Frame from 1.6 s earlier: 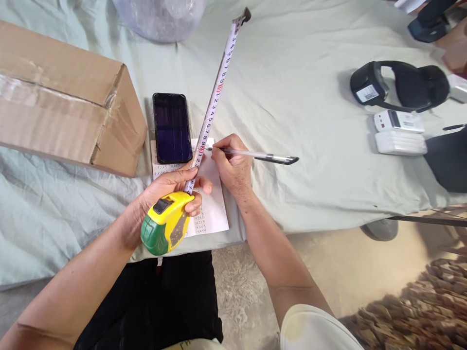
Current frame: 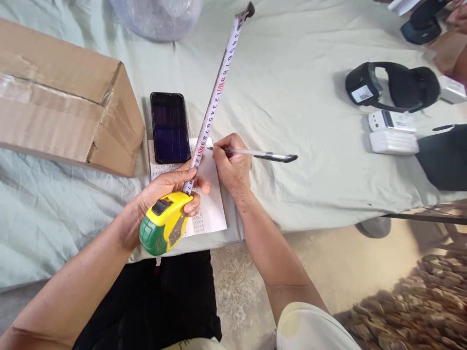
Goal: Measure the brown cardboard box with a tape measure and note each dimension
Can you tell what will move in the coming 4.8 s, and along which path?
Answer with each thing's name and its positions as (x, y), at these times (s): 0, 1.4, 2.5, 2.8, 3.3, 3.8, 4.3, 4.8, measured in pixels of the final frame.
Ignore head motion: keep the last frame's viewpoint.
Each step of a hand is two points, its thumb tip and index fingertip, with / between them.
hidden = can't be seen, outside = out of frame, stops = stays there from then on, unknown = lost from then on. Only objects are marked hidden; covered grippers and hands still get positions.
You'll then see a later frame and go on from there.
yellow and green tape measure: (165, 223) (167, 254) (165, 317) outside outside (135, 339) (147, 334) (152, 327)
black and clear pen: (252, 153) (233, 157) (220, 168) stops
white paper notepad: (204, 197) (204, 197) (204, 197) (204, 197) (174, 207) (184, 201) stops
left hand: (198, 170)/(206, 167) (194, 201)/(206, 210) (238, 269)/(247, 282) outside outside/(14, 312) (167, 262)/(181, 240) (172, 262)/(182, 228) (170, 256)/(180, 231)
right hand: (218, 150)/(217, 153) (231, 138)/(214, 126) (350, 305)/(338, 280) (248, 194)/(308, 130) (100, 109)/(130, 70) (208, 196)/(201, 186) (149, 158)/(168, 120) (155, 167)/(168, 131)

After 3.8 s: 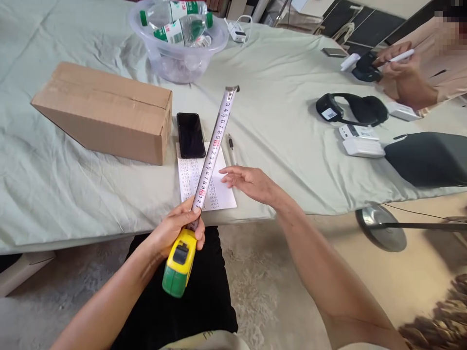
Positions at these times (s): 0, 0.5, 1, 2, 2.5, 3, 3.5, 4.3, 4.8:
yellow and green tape measure: (180, 262) (185, 270) (187, 268) (101, 332) (135, 315) (134, 319) (126, 310) (134, 298) (142, 284)
brown cardboard box: (107, 113) (107, 113) (107, 113) (112, 125) (121, 138) (124, 139) (127, 128) (126, 141) (128, 138)
left hand: (202, 208)/(207, 202) (203, 212)/(205, 201) (201, 211)/(204, 202) (116, 246)/(133, 249) (144, 242)/(154, 246) (145, 241)/(154, 247) (137, 239)/(146, 242) (143, 233)/(150, 238) (147, 226)/(152, 231)
right hand: (224, 175)/(217, 173) (180, 152)/(192, 128) (183, 158)/(193, 135) (149, 165)/(169, 95) (158, 179)/(177, 111) (157, 181)/(174, 113) (157, 174)/(178, 104) (163, 147)/(163, 121) (164, 145)/(162, 124)

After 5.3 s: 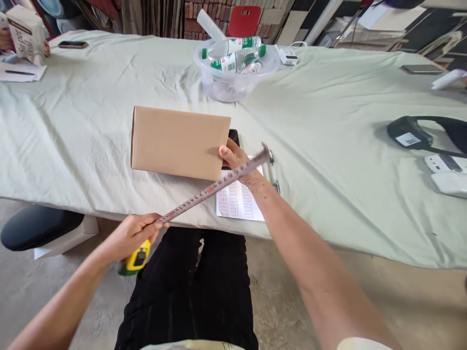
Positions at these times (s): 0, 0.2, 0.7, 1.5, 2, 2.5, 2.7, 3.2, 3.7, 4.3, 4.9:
yellow and green tape measure: (136, 257) (80, 241) (67, 181) (77, 177) (88, 193) (160, 207) (194, 213) (236, 200) (235, 198) (236, 200) (238, 197)
black and clear pen: (274, 172) (274, 172) (274, 172) (274, 172) (274, 172) (274, 172) (274, 172) (279, 169) (281, 174) (304, 158) (307, 161)
brown cardboard box: (181, 143) (180, 144) (180, 147) (197, 152) (186, 140) (168, 133) stops
left hand: (164, 224)/(166, 229) (129, 215)/(133, 213) (123, 165)/(129, 154) (124, 172)/(138, 165) (131, 174)/(141, 157) unknown

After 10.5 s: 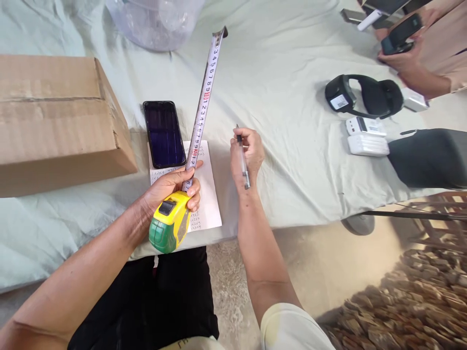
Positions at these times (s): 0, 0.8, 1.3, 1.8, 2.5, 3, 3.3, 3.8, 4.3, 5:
yellow and green tape measure: (171, 221) (145, 343) outside outside outside outside outside outside outside outside
black and clear pen: (242, 157) (210, 169) stops
brown cardboard box: (64, 123) (64, 123) (64, 123) (64, 123) outside outside outside outside (18, 151) (38, 150)
left hand: (196, 170)/(209, 164) (181, 252)/(186, 259) (67, 340)/(85, 339) (62, 328)/(100, 302) outside/(105, 311) (65, 349)/(105, 314) (73, 334)/(105, 311) (33, 343)/(64, 323) outside outside
right hand: (235, 140)/(233, 134) (245, 144)/(240, 133) (237, 133)/(241, 118) (19, 118)/(96, 46) (52, 190)/(79, 91) (38, 192)/(72, 82) (24, 188)/(67, 78) (34, 137)/(75, 64) (40, 119)/(80, 63) (44, 124)/(77, 70)

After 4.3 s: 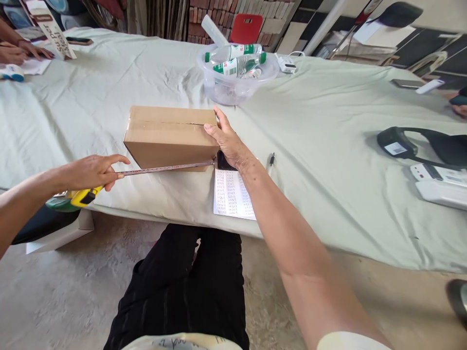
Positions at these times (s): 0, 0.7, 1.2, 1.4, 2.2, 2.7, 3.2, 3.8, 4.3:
yellow and green tape measure: (77, 197) (78, 171) (80, 180) (80, 183) (127, 251) (165, 255) (178, 243) (181, 241) (183, 241)
brown cardboard box: (172, 137) (177, 139) (177, 138) (178, 139) (170, 140) (170, 136) (172, 129) stops
left hand: (122, 176)/(130, 169) (125, 164)/(132, 165) unknown
right hand: (204, 122)/(211, 105) (203, 124)/(208, 108) (203, 125)/(209, 107) (202, 120)/(208, 104) (206, 130)/(208, 110) (211, 113)/(207, 108) (219, 98)/(205, 107) stops

